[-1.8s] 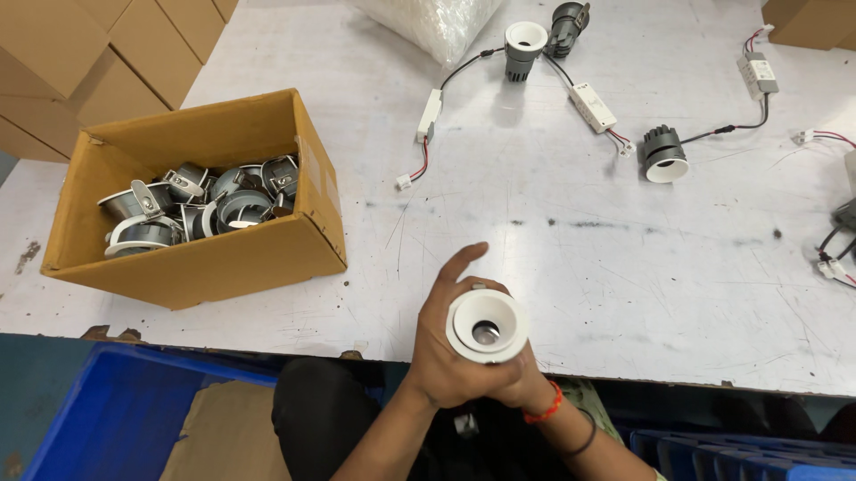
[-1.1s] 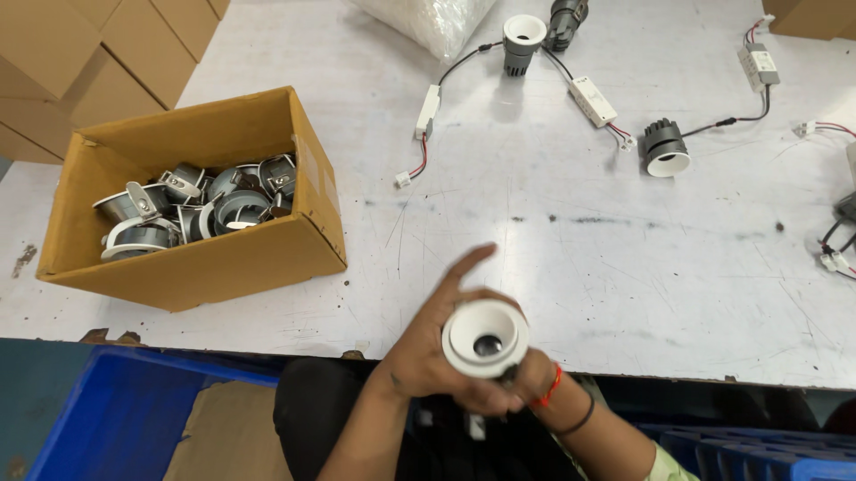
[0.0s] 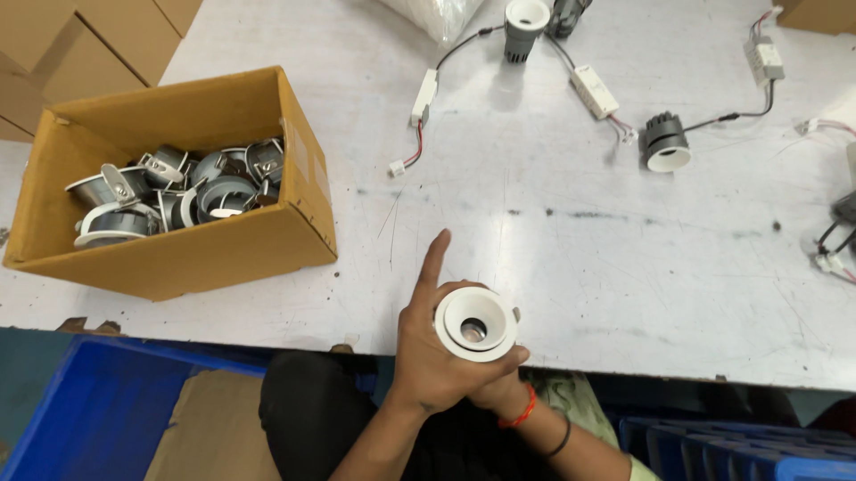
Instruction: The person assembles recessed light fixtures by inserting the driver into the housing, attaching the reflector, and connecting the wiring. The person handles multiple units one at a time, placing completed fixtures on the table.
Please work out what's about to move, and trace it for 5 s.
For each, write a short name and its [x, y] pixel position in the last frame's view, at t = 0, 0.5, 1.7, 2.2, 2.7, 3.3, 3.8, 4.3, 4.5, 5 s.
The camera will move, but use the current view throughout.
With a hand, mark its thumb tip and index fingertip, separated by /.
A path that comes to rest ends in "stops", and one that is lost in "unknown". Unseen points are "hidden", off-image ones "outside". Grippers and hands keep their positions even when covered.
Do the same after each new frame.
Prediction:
grey spotlight with white trim and wired driver: [475, 325] [461, 309] [470, 348] [471, 353] [465, 347] [477, 415] [304, 139] [513, 89] [529, 56] [512, 53]
grey spotlight with white reflector and wired driver: [665, 143] [665, 143] [665, 143] [665, 143] [665, 143] [665, 143] [665, 143] [665, 143] [665, 143] [677, 126]
left hand: [523, 354]/[441, 235] [511, 334]/[441, 233] [460, 365]/[456, 350] [473, 365]/[470, 344] [468, 358]/[463, 351] [509, 434]/[468, 321] [318, 114]/[265, 92] [548, 95]/[495, 76] [552, 71]/[497, 45] [463, 167]/[451, 128]
right hand: [444, 358]/[446, 332] [487, 343]/[480, 290] [492, 367]/[492, 333] [499, 365]/[490, 342] [495, 352]/[495, 344] [552, 400]/[513, 344] [581, 310]/[574, 319] [611, 70]/[603, 93] [604, 67]/[610, 67] [668, 126]/[686, 103]

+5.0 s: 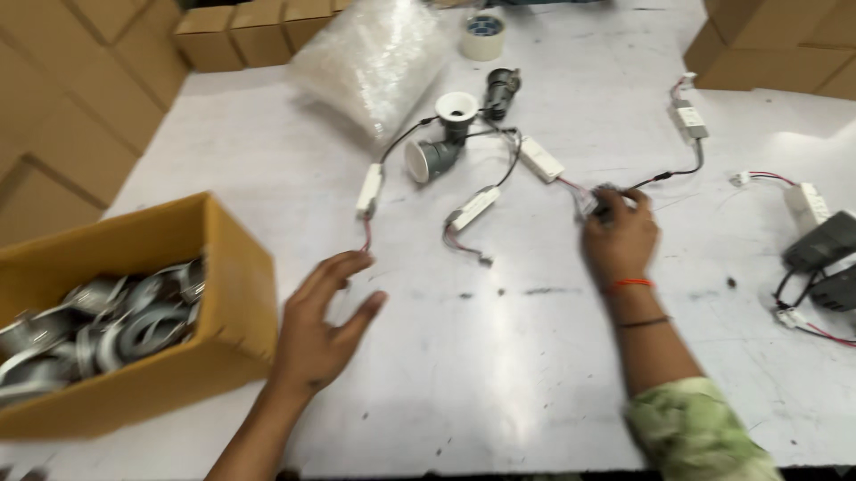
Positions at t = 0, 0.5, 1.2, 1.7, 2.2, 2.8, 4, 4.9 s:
grey spotlight with white reflector and wired driver: [606, 204] [684, 401] [798, 330] [688, 336] [649, 344] [646, 355] [640, 352] [590, 338]
white-rimmed mounting ring with spring clips: hidden hidden [120, 297] [375, 331] [427, 395] [438, 428] [459, 397] [529, 378]
left hand: [377, 292]/[361, 256] [24, 350]/[12, 339] [124, 321]/[105, 272] [378, 347]/[370, 303] [434, 436]/[433, 370] [410, 363]/[387, 384] [396, 386]/[407, 369] [376, 343]/[368, 340]
right hand: [588, 213]/[599, 193] [633, 426]/[616, 397] [582, 194]/[610, 185] [489, 354]/[494, 323] [455, 424]/[453, 381] [431, 447]/[434, 390] [440, 416]/[455, 377] [521, 406]/[503, 360]

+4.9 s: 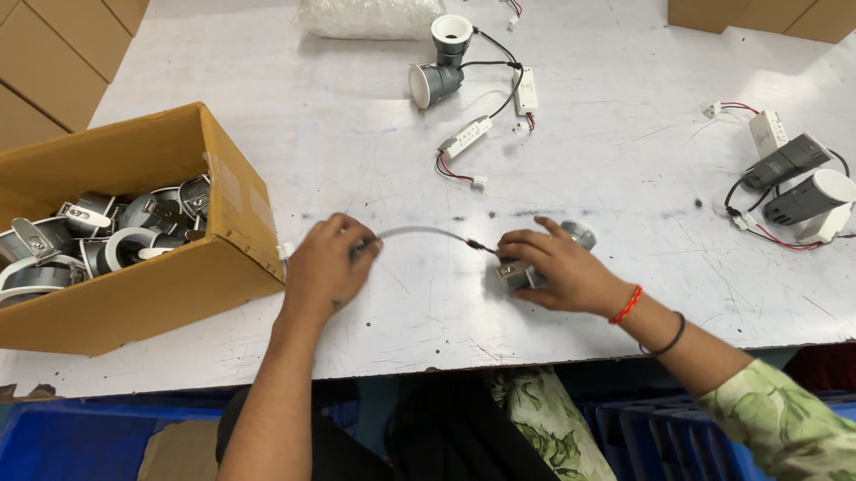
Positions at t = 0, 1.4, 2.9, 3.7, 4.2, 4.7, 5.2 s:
grey spotlight with white reflector and wired driver: [575, 240] [500, 279] [450, 251] [409, 252] [442, 270] [399, 272] [406, 277]
white-rimmed mounting ring with spring clips: [522, 273] [434, 275] [452, 266] [406, 258] [442, 284] [395, 277] [402, 281]
left hand: [380, 244]/[370, 244] [453, 305]/[437, 242] [500, 288]/[466, 234] [449, 279]/[424, 233] [466, 317]/[447, 216] [449, 283]/[368, 202] [443, 284]/[365, 208]
right hand: [514, 298]/[498, 257] [502, 291]/[508, 242] [439, 309]/[448, 219] [417, 325]/[409, 281] [495, 342]/[429, 327] [390, 329]/[387, 276] [388, 325]/[390, 292]

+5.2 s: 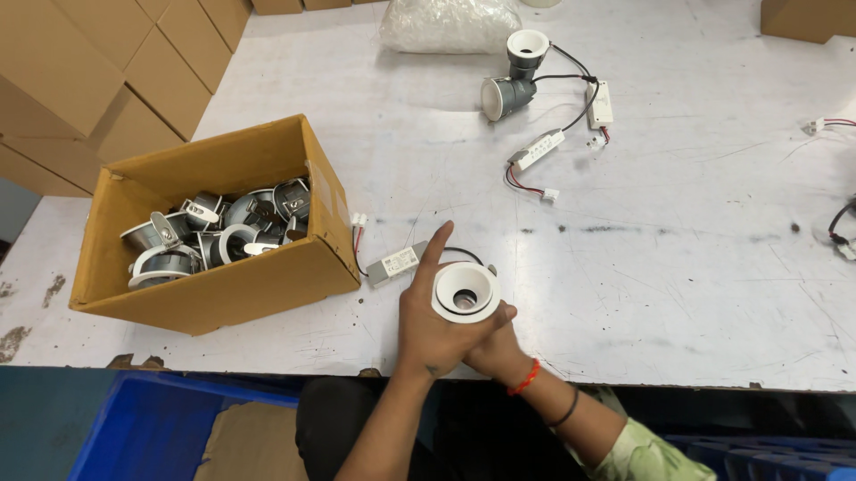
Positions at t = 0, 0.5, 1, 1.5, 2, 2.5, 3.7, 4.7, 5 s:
grey spotlight with white reflector and wired driver: [465, 291] [478, 272] [497, 267] [499, 264] [484, 272] [482, 274] [521, 347] stops
white-rimmed mounting ring with spring clips: [465, 297] [480, 276] [499, 271] [503, 270] [493, 285] [491, 288] [532, 348] [520, 350] [518, 350]
left hand: [506, 305]/[436, 221] [496, 295]/[458, 229] [485, 286]/[478, 253] [489, 281]/[484, 251] [487, 289]/[490, 271] [483, 284]/[485, 266] [538, 374]/[515, 299] [518, 359]/[500, 251] [519, 351]/[494, 250]
right hand: [440, 336]/[445, 303] [505, 278]/[492, 250] [511, 285]/[510, 248] [514, 280]/[517, 250] [506, 288]/[497, 265] [509, 284]/[498, 270] [567, 289]/[535, 317] [509, 290]/[515, 306] [507, 286]/[513, 304]

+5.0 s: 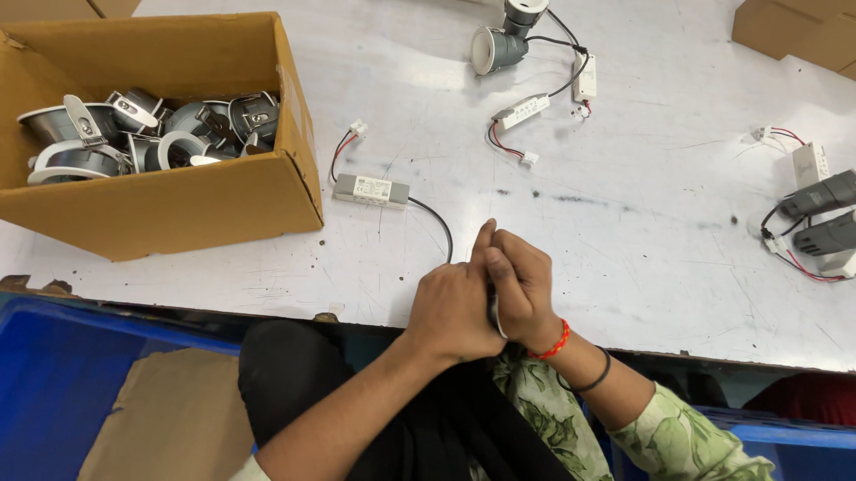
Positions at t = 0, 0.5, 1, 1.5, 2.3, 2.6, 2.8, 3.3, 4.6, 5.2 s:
grey spotlight with white reflector and wired driver: [496, 314] [459, 239] [478, 263] [457, 260] [473, 235] [470, 241] [474, 244] [487, 242] [473, 249] [496, 238]
white-rimmed mounting ring with spring clips: [498, 317] [458, 234] [480, 269] [460, 264] [474, 239] [473, 246] [477, 250] [491, 240] [480, 264] [500, 240]
left hand: [497, 318]/[479, 213] [497, 250]/[449, 206] [517, 302]/[463, 181] [505, 290]/[438, 183] [457, 251]/[452, 222] [462, 254]/[457, 225] [464, 259]/[460, 234] [491, 292]/[485, 215] [476, 268]/[471, 256] [488, 296]/[472, 213]
right hand: [493, 251]/[495, 270] [470, 303]/[475, 246] [461, 324]/[450, 281] [429, 298]/[429, 273] [492, 246]/[489, 217] [491, 257]/[490, 223] [493, 258]/[493, 226] [505, 255]/[500, 239] [498, 268]/[490, 252] [522, 249]/[518, 235]

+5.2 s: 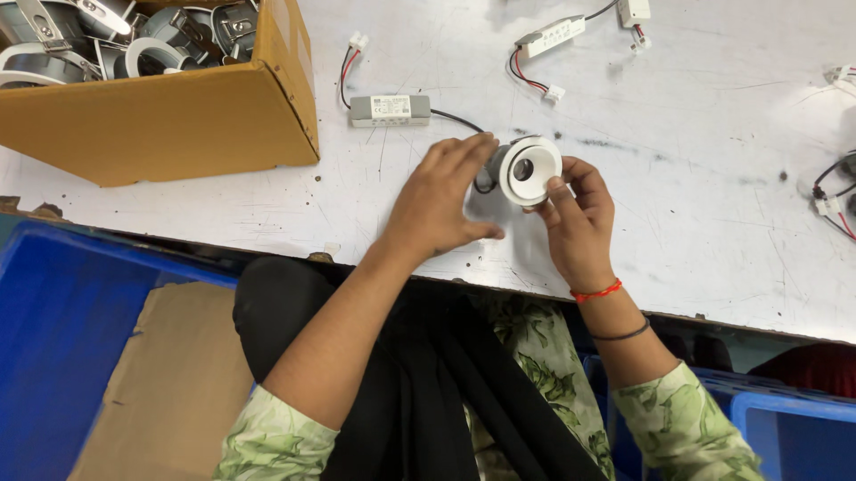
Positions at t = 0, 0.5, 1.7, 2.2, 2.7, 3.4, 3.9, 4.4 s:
grey spotlight with white reflector and wired driver: [523, 170] [503, 182] [486, 165] [506, 173] [517, 174] [479, 213] [431, 199] [441, 210]
white-rimmed mounting ring with spring clips: [527, 172] [507, 186] [501, 183] [508, 174] [517, 176] [480, 211] [430, 200] [441, 213]
left hand: [507, 230]/[499, 137] [506, 188]/[510, 164] [494, 187]/[501, 167] [523, 216]/[504, 130] [555, 197]/[505, 111] [530, 232]/[442, 111] [477, 206]/[388, 123] [475, 243]/[433, 100]
right hand: [549, 185]/[547, 169] [518, 203]/[520, 193] [525, 186]/[519, 172] [544, 162]/[531, 152] [499, 241]/[512, 180] [460, 271]/[465, 212] [413, 242]/[426, 216] [448, 286]/[425, 250]

